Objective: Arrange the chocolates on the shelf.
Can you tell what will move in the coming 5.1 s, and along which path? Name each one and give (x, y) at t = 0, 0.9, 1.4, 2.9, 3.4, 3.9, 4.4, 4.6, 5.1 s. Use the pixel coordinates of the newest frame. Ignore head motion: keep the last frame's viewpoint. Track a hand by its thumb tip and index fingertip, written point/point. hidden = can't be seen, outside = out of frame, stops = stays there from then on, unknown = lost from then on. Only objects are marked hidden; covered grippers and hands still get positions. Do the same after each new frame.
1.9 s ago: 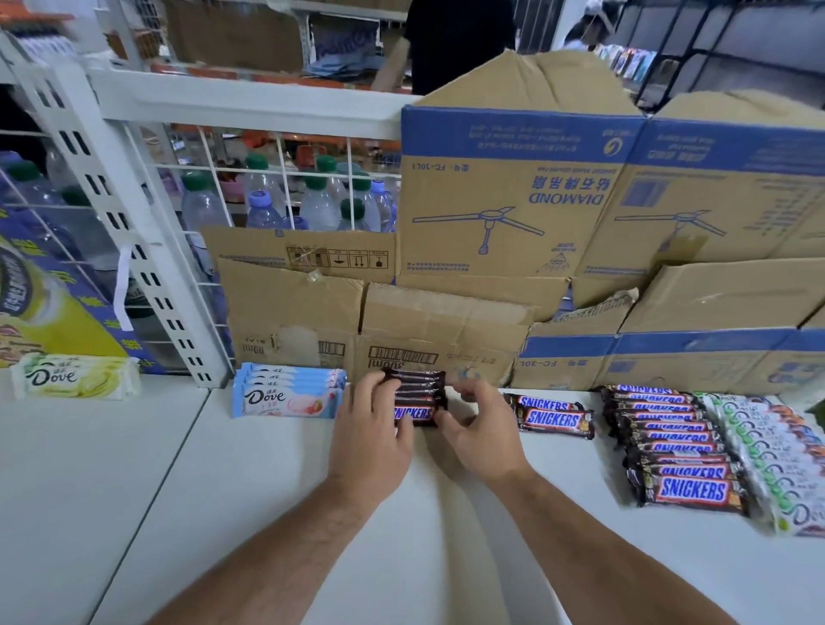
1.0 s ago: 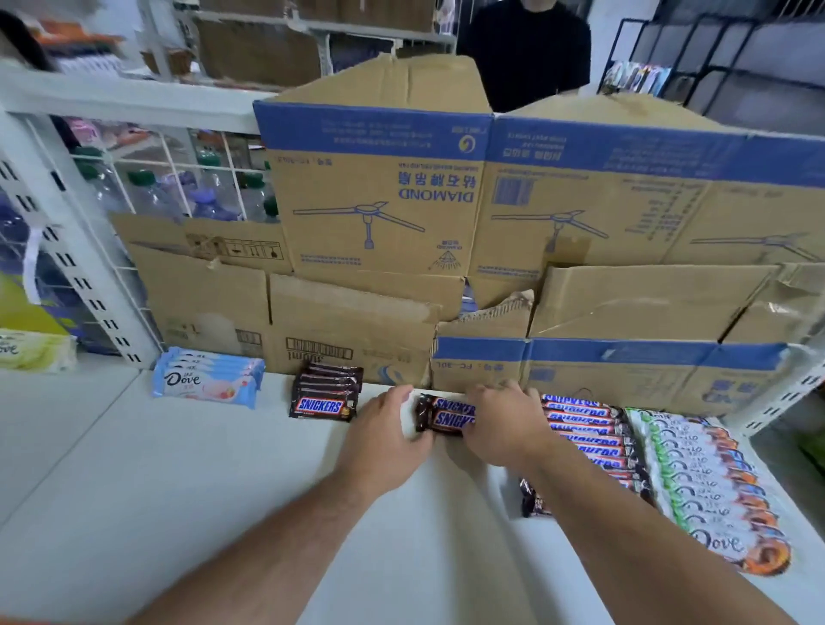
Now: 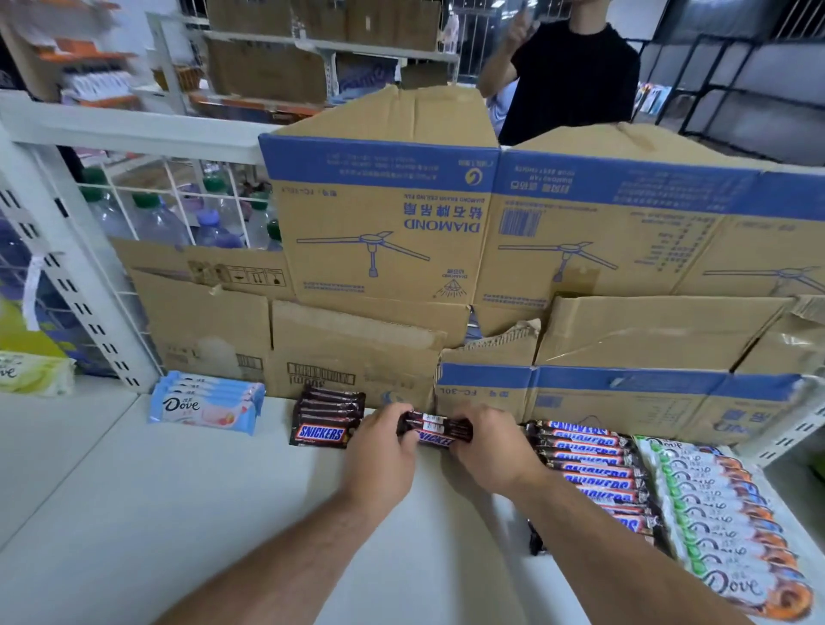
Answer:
row of large Snickers bars: (596, 479) (596, 479) (596, 479) (594, 495) (591, 497) (596, 514) (552, 539) (553, 537) (541, 514)
left hand: (413, 433)/(411, 411) (408, 434)/(407, 406) (407, 431)/(411, 402) (605, 543)/(580, 447) (600, 540)/(581, 439) (591, 553)/(571, 433) (553, 609)/(542, 449) (556, 600)/(551, 449) (536, 577)/(533, 434)
right hand: (457, 439)/(444, 426) (448, 423)/(460, 416) (451, 425)/(461, 416) (578, 440)/(578, 431) (570, 449)/(573, 435) (576, 469)/(583, 449) (547, 572)/(534, 457) outside/(541, 456) (556, 592)/(541, 434)

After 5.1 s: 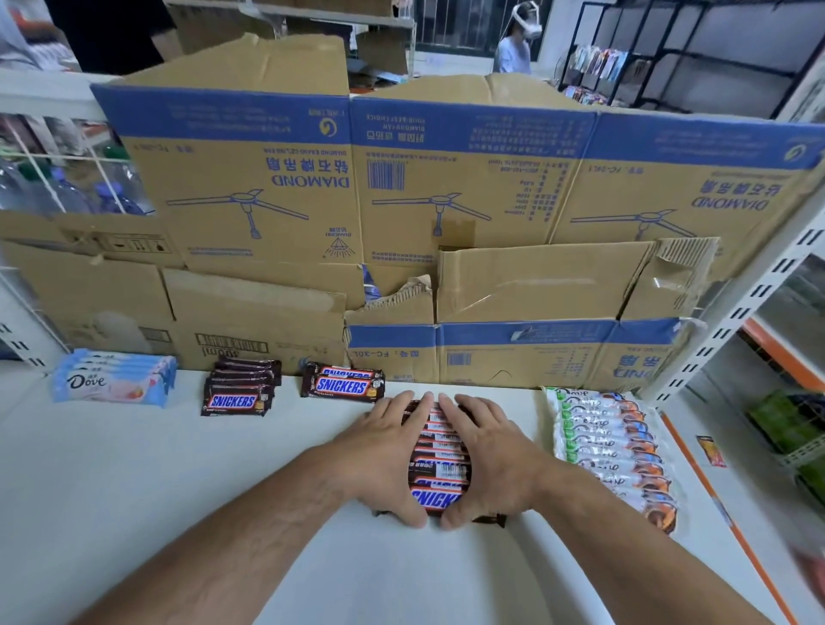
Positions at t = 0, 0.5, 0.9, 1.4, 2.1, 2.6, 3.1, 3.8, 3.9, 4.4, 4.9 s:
row of large Snickers bars: (438, 461) (442, 456) (444, 433) (442, 420) (438, 420) (435, 422) (441, 421) stops
row of white Dove bars: (608, 455) (608, 455) (608, 455) (608, 455) (608, 455) (608, 455) (608, 455) (609, 465) (610, 463) (604, 462) (624, 482)
left hand: (427, 516)/(433, 388) (439, 521)/(433, 387) (454, 482)/(437, 371) (452, 468)/(426, 382) (434, 459)/(417, 388) (407, 462)/(381, 405) (448, 493)/(440, 430) (630, 531)/(623, 447) (639, 527)/(628, 452) (633, 511)/(620, 458) (630, 521)/(610, 405)
right hand: (440, 527)/(442, 387) (415, 484)/(470, 385) (432, 486)/(464, 377) (441, 455)/(463, 392) (437, 458)/(464, 406) (444, 465)/(468, 411) (477, 466)/(484, 435) (609, 403)/(612, 416) (601, 400)/(607, 412) (593, 426)/(592, 407) (606, 447)/(611, 431)

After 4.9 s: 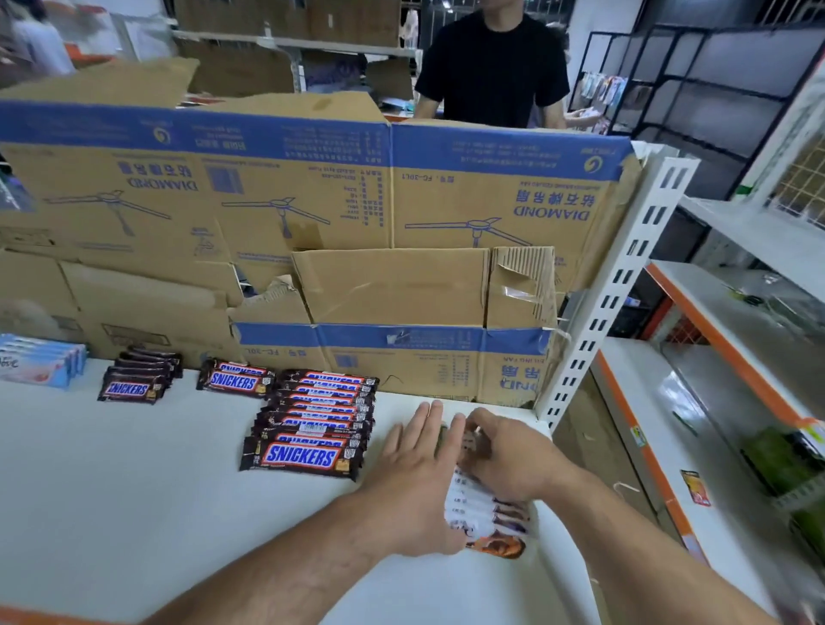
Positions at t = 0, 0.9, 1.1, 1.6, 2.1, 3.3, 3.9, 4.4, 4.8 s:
row of white Dove bars: (482, 492) (459, 468) (458, 468) (456, 461) (454, 455) (444, 429) stops
left hand: (465, 528)/(461, 410) (444, 525)/(441, 394) (448, 526)/(439, 398) (450, 515)/(430, 397) (440, 510)/(429, 396) (413, 463)/(402, 429) (424, 435)/(397, 389) (425, 436)/(393, 384) (428, 436)/(405, 387)
right hand: (459, 453)/(470, 439) (453, 469)/(503, 409) (451, 470)/(501, 408) (443, 513)/(496, 410) (448, 528)/(482, 401) (462, 470)/(479, 417) (466, 461)/(483, 411) stops

